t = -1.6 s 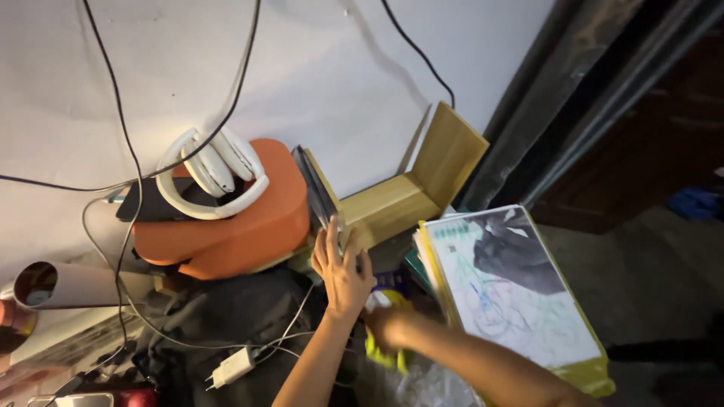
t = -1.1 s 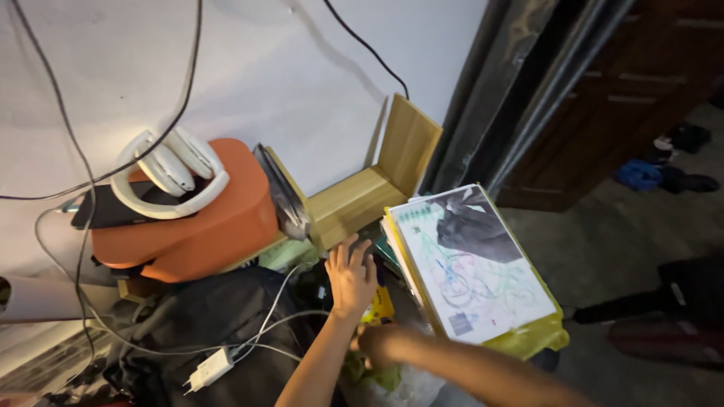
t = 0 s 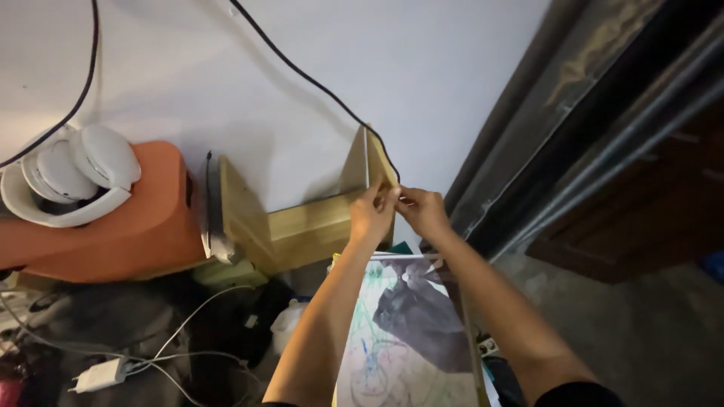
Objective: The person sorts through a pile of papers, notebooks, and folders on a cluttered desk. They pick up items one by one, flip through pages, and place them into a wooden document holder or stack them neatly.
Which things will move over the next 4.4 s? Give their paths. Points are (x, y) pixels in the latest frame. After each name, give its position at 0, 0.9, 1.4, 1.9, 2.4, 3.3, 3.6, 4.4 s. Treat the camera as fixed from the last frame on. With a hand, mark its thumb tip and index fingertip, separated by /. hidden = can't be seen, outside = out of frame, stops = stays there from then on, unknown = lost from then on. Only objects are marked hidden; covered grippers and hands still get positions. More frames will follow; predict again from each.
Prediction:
black cable: (315, 81) (329, 75) (315, 59) (286, 89) (313, 162) stops
booklet with scribbled cover: (407, 336) (407, 336) (407, 336) (407, 336) (407, 336) (402, 350) stops
left hand: (398, 190)/(381, 179) (406, 188)/(389, 178) (406, 186)/(389, 175) (407, 187)/(388, 174) (393, 214)/(382, 198) (339, 369)/(332, 355) (341, 371)/(329, 354) (352, 378)/(334, 351)
right hand: (393, 200)/(397, 188) (413, 187)/(407, 166) (383, 132)/(381, 127) (383, 132)/(381, 130) (418, 178)/(417, 177) (457, 353)/(463, 332) (467, 348)/(469, 334) (467, 376)/(469, 349)

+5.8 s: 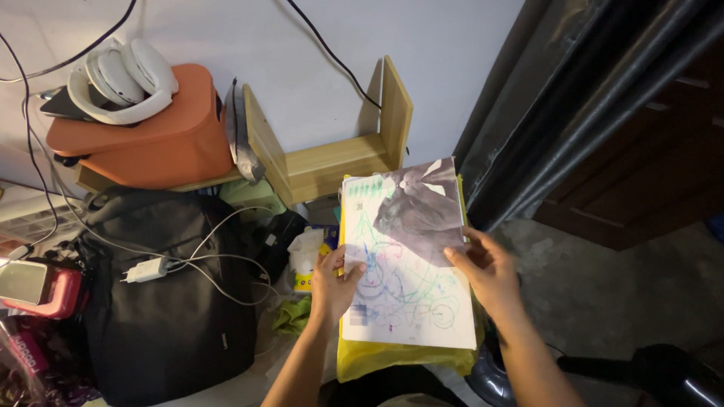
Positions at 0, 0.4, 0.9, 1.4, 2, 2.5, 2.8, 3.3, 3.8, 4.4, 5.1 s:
booklet with scribbled cover: (406, 254) (412, 249) (420, 218) (361, 164) (294, 118) (277, 127) (272, 125) (270, 126) (272, 133) stops
stack of printed forms: hidden hidden (397, 238) (397, 238) (397, 238) (397, 238) (397, 238) (397, 238) (397, 238) (401, 245) (403, 252)
left hand: (364, 268)/(343, 250) (364, 261)/(340, 240) (350, 236)/(347, 223) (301, 188)/(291, 166) (315, 206)/(301, 185) (300, 193)/(294, 185) (295, 195)/(288, 190) (290, 192)/(281, 191) (334, 224)/(327, 220) (359, 257)/(350, 237) (374, 258)/(350, 245)
right hand: (441, 253)/(455, 230) (453, 248)/(460, 231) (450, 241)/(467, 209) (366, 177)/(382, 161) (289, 140)/(304, 166) (261, 152)/(284, 155) (255, 174)/(275, 144) (253, 180)/(277, 145) (336, 190)/(349, 164) (454, 262)/(469, 244) (437, 267)/(466, 263)

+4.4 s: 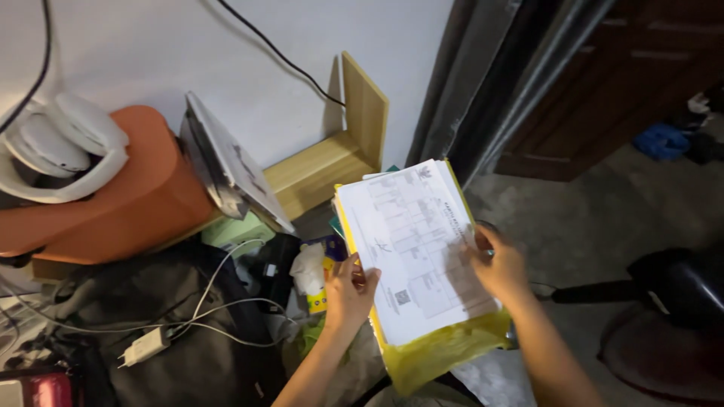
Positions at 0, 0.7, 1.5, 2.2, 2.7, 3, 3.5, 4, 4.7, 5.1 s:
stack of printed forms: (416, 250) (422, 257) (440, 230) (457, 236) (456, 242) (463, 247) (388, 201) (301, 139) (254, 152) (247, 157)
left hand: (375, 271)/(359, 253) (394, 270)/(364, 263) (397, 252)/(379, 238) (422, 260)/(401, 244) (420, 260)/(403, 247) (422, 260)/(402, 248) (359, 206)/(321, 191) (313, 215)/(300, 202) (297, 227)/(296, 226) (295, 232)/(292, 237)
right hand: (466, 249)/(475, 228) (453, 260)/(476, 247) (462, 254)/(478, 232) (462, 269)/(473, 223) (456, 268)/(464, 241) (469, 273)/(469, 252) (415, 235)/(415, 215) (321, 178)/(340, 191) (275, 199)/(273, 180) (270, 223)/(259, 183)

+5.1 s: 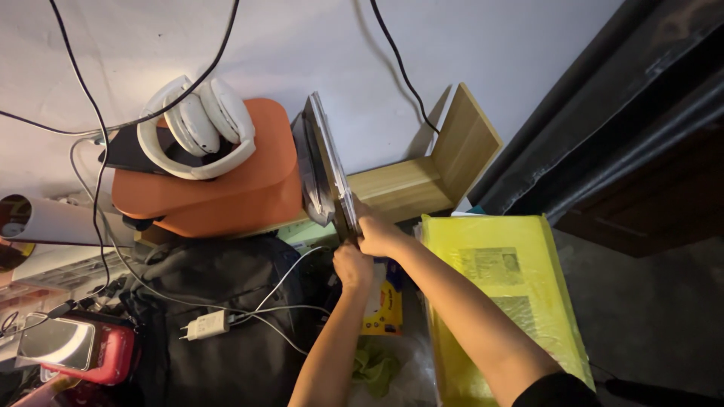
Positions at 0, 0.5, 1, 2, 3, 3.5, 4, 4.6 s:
yellow plastic bag: (503, 301) (503, 301) (503, 301) (473, 316) (479, 315) (479, 312) (476, 316) (474, 299)
left hand: (360, 246)/(355, 249) (358, 247)/(357, 254) (371, 260)/(367, 263) (443, 378)/(420, 370) (433, 401)/(449, 395) (430, 406)/outside outside (434, 367)/(425, 369)
right hand: (353, 236)/(350, 193) (358, 246)/(360, 199) (361, 252)/(369, 211) (547, 367)/(565, 348) outside/(556, 402) outside outside (566, 380)/outside

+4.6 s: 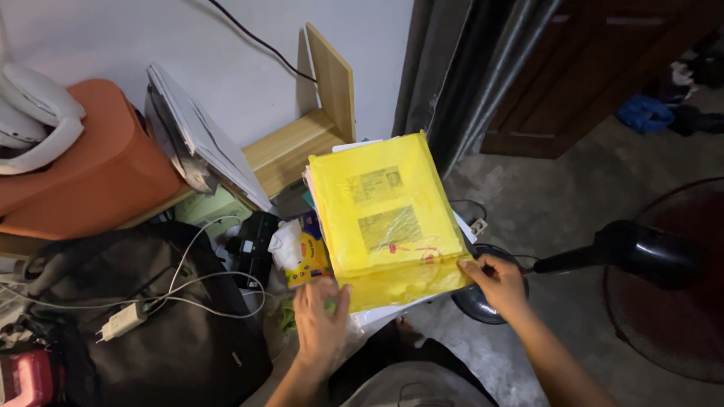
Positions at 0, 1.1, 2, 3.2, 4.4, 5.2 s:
yellow plastic bag: (386, 223) (377, 207) (316, 112) (220, 100) (218, 116) (213, 114)
left hand: (346, 286)/(336, 289) (395, 251)/(404, 243) (339, 183)/(312, 169) (295, 179)/(285, 175) (279, 201)/(267, 204) (339, 226)/(331, 222)
right hand: (464, 261)/(481, 280) (437, 254)/(438, 221) (380, 114)/(374, 111) (257, 137)/(256, 118) (237, 203)/(256, 148) (387, 191)/(393, 174)

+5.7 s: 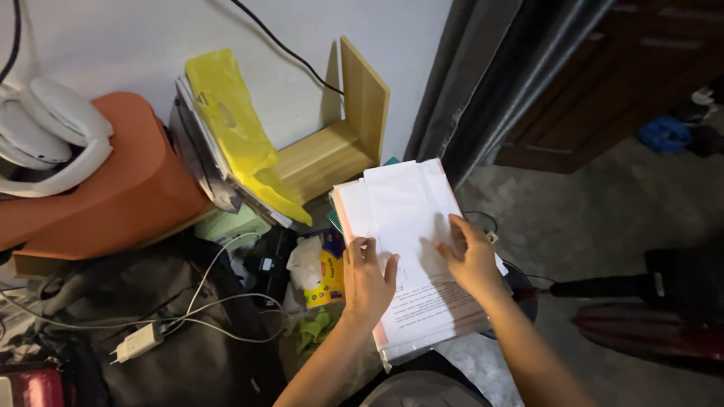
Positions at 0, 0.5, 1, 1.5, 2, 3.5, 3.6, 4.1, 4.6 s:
white papers with envelopes: (414, 249) (423, 255) (432, 269) (429, 266) (442, 203) (398, 158) (389, 143) (289, 103) (264, 152)
left hand: (393, 256)/(378, 246) (387, 263)/(374, 253) (402, 262)/(366, 246) (398, 253)/(358, 236) (396, 219)/(380, 208) (358, 192)/(326, 174) (342, 183)/(297, 160) (318, 188)/(298, 180) (301, 195)/(284, 188)
right hand: (437, 244)/(451, 216) (447, 253)/(479, 225) (457, 260)/(475, 242) (456, 254)/(468, 230) (459, 229)/(482, 198) (411, 204)/(411, 184) (403, 193)/(405, 172) (318, 153)/(327, 151) (279, 181)/(277, 181)

